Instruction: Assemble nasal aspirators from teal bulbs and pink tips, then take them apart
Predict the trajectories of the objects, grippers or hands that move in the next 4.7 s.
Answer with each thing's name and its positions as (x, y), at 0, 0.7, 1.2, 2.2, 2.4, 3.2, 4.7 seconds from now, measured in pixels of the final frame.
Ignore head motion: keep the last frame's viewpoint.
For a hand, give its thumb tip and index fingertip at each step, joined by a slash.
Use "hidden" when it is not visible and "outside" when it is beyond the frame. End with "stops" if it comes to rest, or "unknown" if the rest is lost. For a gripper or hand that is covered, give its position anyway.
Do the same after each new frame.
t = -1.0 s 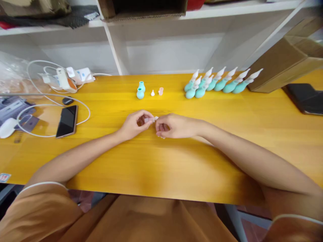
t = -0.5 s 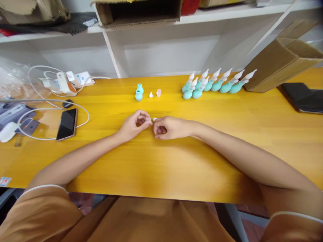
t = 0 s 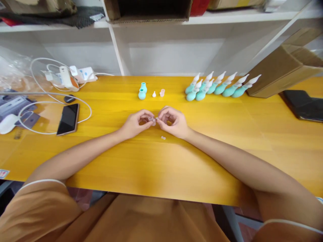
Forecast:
right hand: (156, 123)/(160, 120) (154, 122)/(156, 120) (153, 122)/(156, 120) (156, 118)/(155, 117) (157, 118)/(155, 116) (163, 114)/(161, 111) (156, 122)/(159, 117)

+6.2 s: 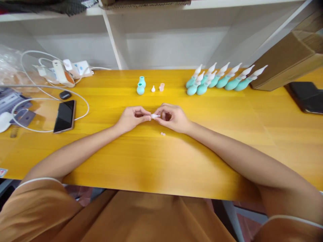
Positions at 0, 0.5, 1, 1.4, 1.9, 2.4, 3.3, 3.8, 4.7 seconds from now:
white pointed nozzle tip: (154, 116) (155, 117) (155, 117) (156, 111) (153, 112) (154, 112) (156, 106) (155, 106) (155, 109)
translucent pink connector: (150, 116) (151, 117) (150, 117) (150, 114) (148, 115) (148, 115) (150, 107) (150, 107) (149, 110)
teal rubber bulb: (140, 89) (140, 89) (140, 89) (140, 89) (140, 87) (137, 100) (136, 110) (139, 112) (139, 114)
left hand: (153, 119)/(149, 116) (154, 120)/(149, 117) (153, 118)/(151, 117) (138, 102)/(143, 92) (139, 99)/(144, 92) (136, 106)/(139, 103) (136, 115)/(137, 107) (140, 118)/(140, 110) (140, 119)/(146, 108)
right hand: (154, 119)/(155, 116) (154, 120)/(154, 117) (155, 120)/(156, 117) (154, 113)/(156, 111) (154, 113)/(154, 111) (156, 111)/(155, 110) (159, 105)/(160, 104) (159, 106)/(160, 105) (156, 110)/(158, 108)

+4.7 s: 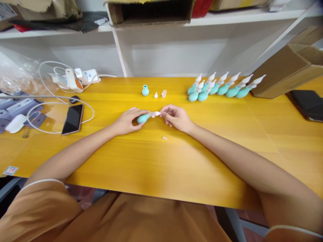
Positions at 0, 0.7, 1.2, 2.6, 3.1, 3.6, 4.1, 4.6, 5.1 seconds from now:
left hand: (143, 123)/(150, 113) (145, 124)/(150, 116) (145, 124)/(151, 117) (145, 127)/(145, 120) (145, 129)/(145, 123) (145, 126)/(147, 120) (144, 124)/(148, 117) (143, 126)/(149, 120) (145, 122)/(147, 117)
right hand: (159, 114)/(161, 113) (158, 116)/(160, 114) (159, 117)/(159, 116) (160, 119)/(161, 119) (160, 121)/(162, 120) (160, 122)/(162, 121) (161, 120)/(162, 121) (162, 121)/(163, 122) (161, 123)/(161, 123)

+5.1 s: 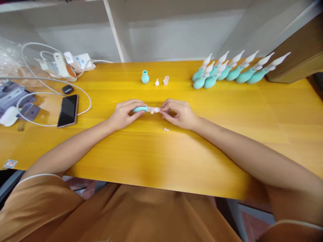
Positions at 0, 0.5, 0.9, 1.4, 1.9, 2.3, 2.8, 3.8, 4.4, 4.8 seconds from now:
white pointed nozzle tip: (157, 110) (158, 110) (159, 115) (160, 106) (160, 111) (159, 116) (159, 112) (161, 115) (161, 118) (162, 114)
translucent pink connector: (152, 110) (153, 111) (162, 122) (154, 107) (154, 110) (153, 116) (154, 112) (155, 113) (155, 116) (156, 113)
teal rubber bulb: (140, 110) (141, 112) (152, 122) (141, 111) (141, 111) (143, 114) (142, 112) (143, 112) (145, 115) (143, 113)
left hand: (144, 113)/(146, 107) (144, 115)/(147, 109) (154, 126)/(160, 119) (148, 112)/(149, 106) (149, 113)/(146, 108) (150, 117)/(147, 114) (149, 114)/(145, 110) (151, 115)/(148, 109) (151, 119)/(150, 113) (151, 118)/(147, 111)
right hand: (161, 113)/(161, 114) (162, 114)/(162, 115) (160, 114)/(158, 114) (162, 108)/(165, 107) (159, 116)/(162, 114) (159, 122)/(161, 121) (159, 117)/(160, 115) (159, 118)/(158, 116) (159, 120)/(160, 121) (159, 118)/(160, 117)

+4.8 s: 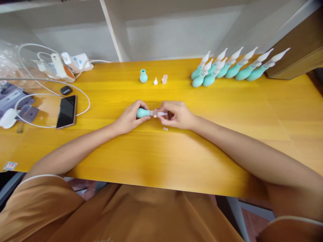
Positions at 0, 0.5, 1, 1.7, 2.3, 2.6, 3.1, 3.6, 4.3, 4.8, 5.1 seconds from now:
white pointed nozzle tip: (161, 114) (160, 117) (159, 117) (156, 105) (154, 106) (202, 66) (269, 53) (238, 60) (235, 63) stops
translucent pink connector: (155, 113) (154, 117) (153, 117) (150, 107) (150, 109) (197, 74) (260, 60) (232, 68) (228, 71) stops
teal rubber bulb: (142, 113) (144, 116) (145, 116) (139, 110) (142, 113) (192, 86) (248, 68) (223, 77) (220, 79) stops
left hand: (150, 118)/(146, 111) (151, 120)/(147, 115) (151, 120)/(147, 115) (147, 109)/(143, 107) (148, 114)/(146, 107) (140, 105)/(144, 103) (143, 107)/(146, 109) (144, 109)/(146, 111) (145, 110)/(146, 112) stops
right hand: (158, 117)/(159, 117) (158, 121)/(161, 121) (157, 120)/(157, 120) (166, 98)/(167, 103) (158, 102)/(161, 102) (199, 64)/(201, 64) (280, 25)/(274, 29) (249, 55)/(245, 54) (242, 60)/(240, 59) (243, 60)/(241, 59) (262, 39)/(252, 40)

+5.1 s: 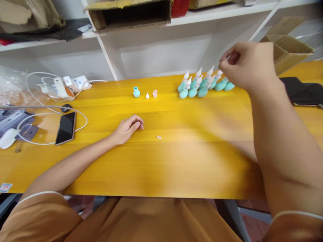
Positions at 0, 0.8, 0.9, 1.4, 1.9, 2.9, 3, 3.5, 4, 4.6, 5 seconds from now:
white pointed nozzle tip: (147, 96) (147, 96) (147, 97) (151, 114) (156, 120) (156, 122) (156, 122) (153, 124) (151, 128) (147, 127) (147, 128)
tiny translucent valve: (158, 137) (158, 137) (158, 137) (158, 137) (158, 137) (153, 137) (152, 138) (147, 134) (145, 130) hidden hidden
left hand: (141, 122)/(142, 124) (142, 124)/(143, 127) (142, 124)/(143, 127) (148, 142)/(158, 138) (148, 144)/(158, 142) (149, 140)/(154, 137) (150, 141)/(154, 138) (147, 135)/(147, 136) (144, 130)/(144, 129) (147, 129)/(143, 128) (146, 129)/(145, 128)
right hand: (226, 62)/(220, 63) (149, 94)/(146, 93) (148, 95)/(147, 95) (153, 108)/(151, 111) (157, 115)/(155, 117) (156, 117)/(155, 119) (156, 118)/(155, 120) (154, 123)/(153, 124) (153, 128)/(153, 127) (149, 128)/(152, 127) (150, 128)/(152, 127)

